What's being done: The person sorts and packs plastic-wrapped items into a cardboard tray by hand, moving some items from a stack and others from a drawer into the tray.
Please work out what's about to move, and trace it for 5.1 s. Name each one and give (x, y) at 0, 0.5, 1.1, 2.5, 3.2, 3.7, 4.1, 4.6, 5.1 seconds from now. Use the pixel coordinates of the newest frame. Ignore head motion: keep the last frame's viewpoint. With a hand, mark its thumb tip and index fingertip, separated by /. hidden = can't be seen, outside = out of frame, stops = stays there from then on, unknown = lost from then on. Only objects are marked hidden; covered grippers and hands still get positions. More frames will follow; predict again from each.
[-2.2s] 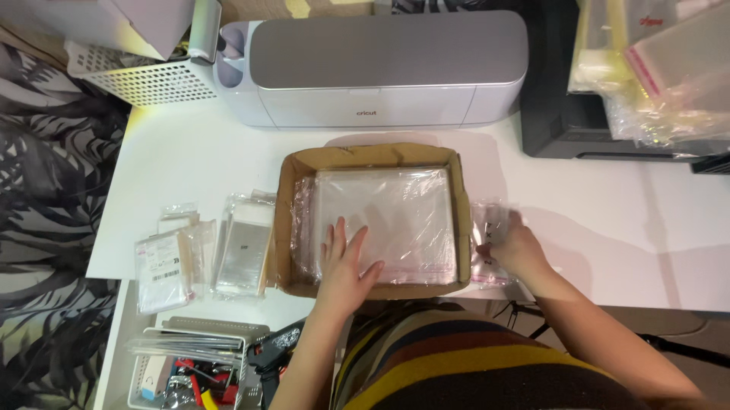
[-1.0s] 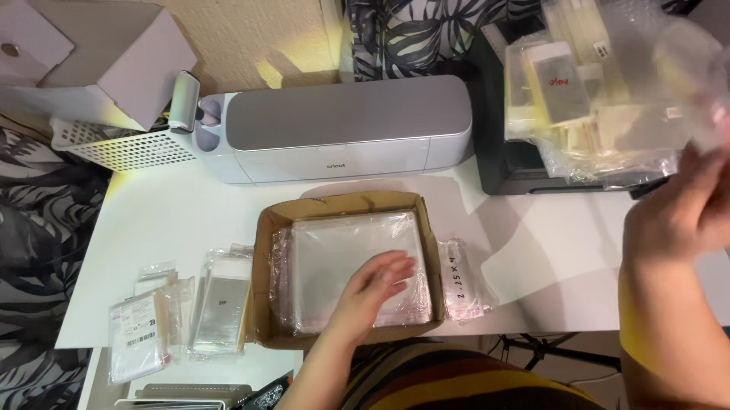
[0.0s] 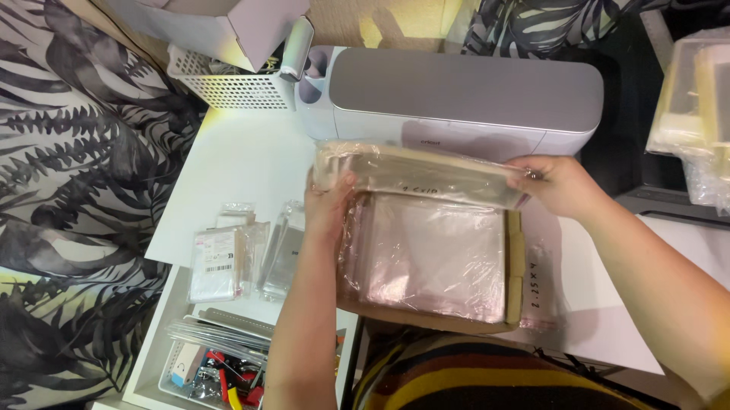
long sleeve pack marked 2.5 x 10: (420, 178) (429, 179) (436, 180) (430, 187) stops
clear sleeve pack with small white sticker: hidden hidden hidden outside (689, 198) (433, 246) (427, 257) (449, 262) (448, 262)
left hand: (355, 183)/(333, 167) (363, 190)/(346, 172) (366, 205)/(367, 161) (396, 275)/(392, 253) (471, 267)/(499, 262) (432, 256)/(410, 234) (440, 266)/(433, 261) (473, 291)/(461, 299) (479, 271)/(482, 276)
right hand: (510, 193)/(504, 177) (512, 186)/(506, 177) (494, 203)/(495, 179) outside (716, 297)/(698, 277) (513, 310)/(500, 276) (481, 292)/(462, 271) (500, 261)/(508, 224) (505, 267)/(504, 230)

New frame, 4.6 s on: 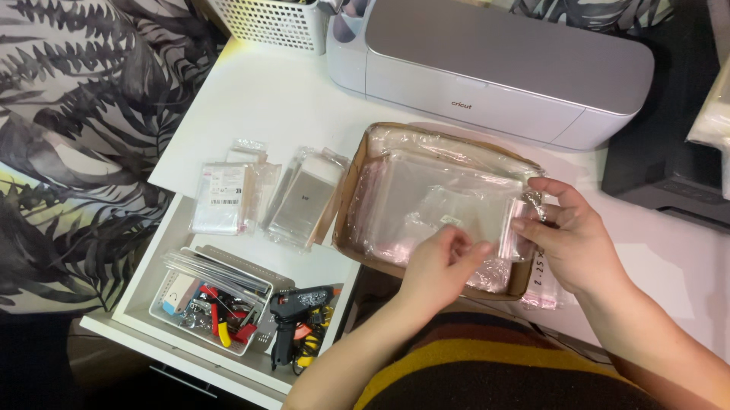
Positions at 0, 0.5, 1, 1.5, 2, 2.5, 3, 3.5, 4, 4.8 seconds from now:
clear sleeve pack with small white sticker: (468, 222) (466, 223) (473, 231) (513, 262) (520, 211) (490, 217) (489, 222) (482, 226) (487, 219) (493, 221)
left hand: (488, 252)/(472, 261) (496, 236)/(496, 242) (522, 248)/(516, 250) (501, 262)/(519, 242) (525, 220)/(511, 208) (486, 227)/(479, 199) (492, 231)/(487, 194) (486, 232)/(496, 212) (500, 232)/(502, 228) (497, 237)/(488, 180)
right hand: (517, 231)/(531, 195) (520, 236)/(526, 201) (527, 230)/(528, 204) (559, 264)/(571, 254) (566, 221)/(591, 180) (518, 208)/(526, 145) (515, 212)/(500, 159) (517, 210)/(500, 176) (507, 219)/(489, 162) (523, 221)/(495, 180)

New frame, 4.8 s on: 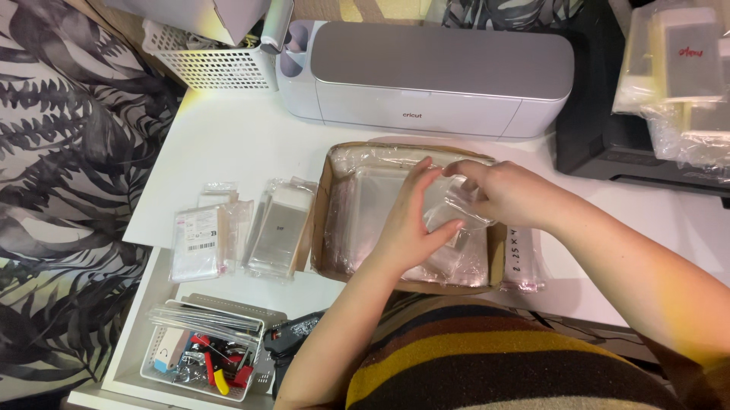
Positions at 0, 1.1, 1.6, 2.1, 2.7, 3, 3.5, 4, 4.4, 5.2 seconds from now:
clear sleeve pack with small white sticker: (456, 216) (464, 231) (431, 163) (422, 165) (422, 165) (423, 162) (425, 162) (415, 164) (413, 163) (421, 168)
left hand: (461, 230)/(443, 178) (467, 223)/(459, 214) (383, 176)/(388, 169) (379, 164)/(383, 167) (388, 163)/(394, 151) (393, 167)/(409, 147) (383, 165)/(380, 160) (351, 176)/(358, 165) (347, 155)/(355, 140) (455, 276)/(448, 234)
right hand: (484, 211)/(452, 178) (476, 232)/(462, 190) (490, 174)/(489, 165) (460, 196)/(460, 169) (457, 172)/(451, 167) (454, 177)/(452, 173) (468, 177)/(466, 169) (470, 174)/(463, 169) (470, 168)/(458, 165) (511, 272)/(537, 244)

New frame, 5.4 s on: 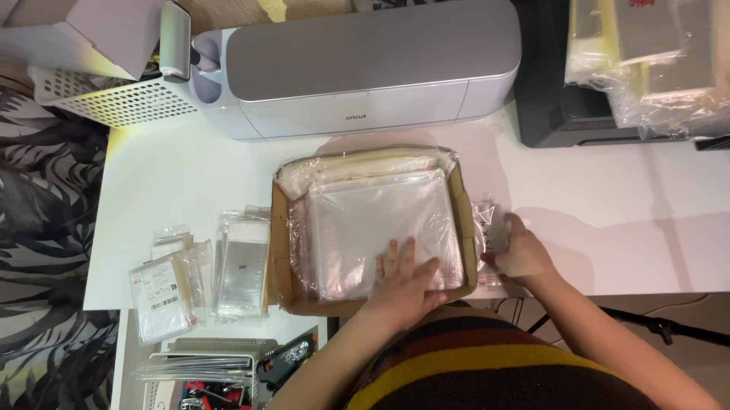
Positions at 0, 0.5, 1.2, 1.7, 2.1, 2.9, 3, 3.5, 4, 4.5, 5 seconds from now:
small sleeve pack marked 2.25 x 4: (490, 237) (562, 255) stops
white-topped sleeve pack with red writing: (644, 14) (644, 14) (666, 0) (509, 240) (498, 251) stops
clear zip bag with red strip and red writing: hidden hidden hidden (517, 109) (517, 109) (516, 140) (514, 152) (499, 217) (488, 250) (497, 246) (544, 250)
stack of narrow clear sleeves with white headers: hidden hidden hidden hidden hidden (517, 126) (514, 145) (496, 222) (495, 174) (498, 167) (498, 167)
left hand: (447, 307)/(436, 269) (447, 307)/(443, 270) (440, 301)/(431, 271) (444, 303)/(431, 271) (443, 304)/(431, 271) (443, 281)/(441, 258) (468, 259)/(463, 237) (480, 216)/(477, 219) (486, 259)/(477, 259) (528, 268)/(498, 253) (558, 269)/(511, 242)
right hand: (489, 268)/(507, 227) (554, 159)/(566, 146) (636, 34)/outside (506, 251)/(517, 224) (498, 220)/(506, 200) (515, 191)/(524, 176) (520, 214)/(526, 199) (505, 302)/(497, 291) (515, 191)/(519, 198) (490, 233)/(500, 225) (551, 244)/(545, 234)

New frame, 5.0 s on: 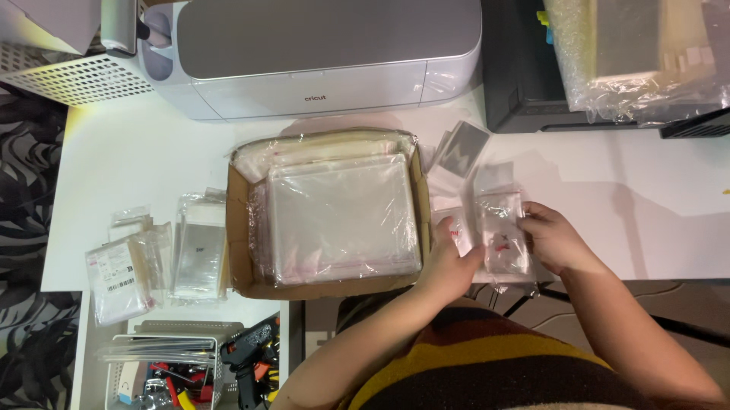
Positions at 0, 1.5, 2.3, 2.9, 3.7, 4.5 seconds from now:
clear zip bag with red strip and red writing: (503, 237) (365, 241) stops
stack of narrow clear sleeves with white headers: (460, 154) (464, 146) (471, 139) (474, 155) (388, 311) (412, 290)
left hand: (504, 254)/(466, 227) (469, 147)/(435, 156) (442, 150)/(429, 160) (483, 171)/(464, 166) (396, 300)/(401, 289) (417, 283)/(414, 274)
right hand: (514, 231)/(509, 221) (459, 162)/(493, 141) (462, 175)/(476, 155) (464, 187)/(471, 156) (400, 252)/(385, 266) (436, 262)/(430, 272)

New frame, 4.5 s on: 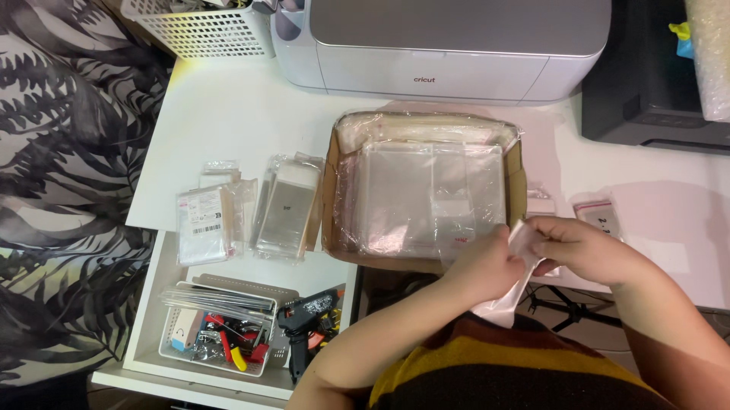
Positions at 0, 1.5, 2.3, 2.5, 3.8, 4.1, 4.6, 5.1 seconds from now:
clear zip bag with red strip and red writing: (454, 222) (444, 260) (436, 243) (433, 245) (408, 238) (403, 212) (393, 181) (434, 146)
stack of narrow clear sleeves with white headers: (511, 271) (477, 188) (492, 155) (494, 162) (503, 203) (501, 198) (476, 196) (502, 177)
left hand: (525, 262)/(513, 256) (464, 242)/(432, 231) (448, 210)/(440, 182) (448, 204)/(442, 179) (448, 218)/(466, 183) (449, 199)/(467, 172) (384, 169)/(381, 160) (410, 189)/(388, 184)
right hand: (533, 250)/(524, 259) (507, 173)/(496, 167) (531, 145)/(526, 150) (534, 149)/(527, 153) (538, 204)/(515, 163) (528, 206)/(509, 182) (504, 212)/(503, 191) (523, 204)/(519, 191)

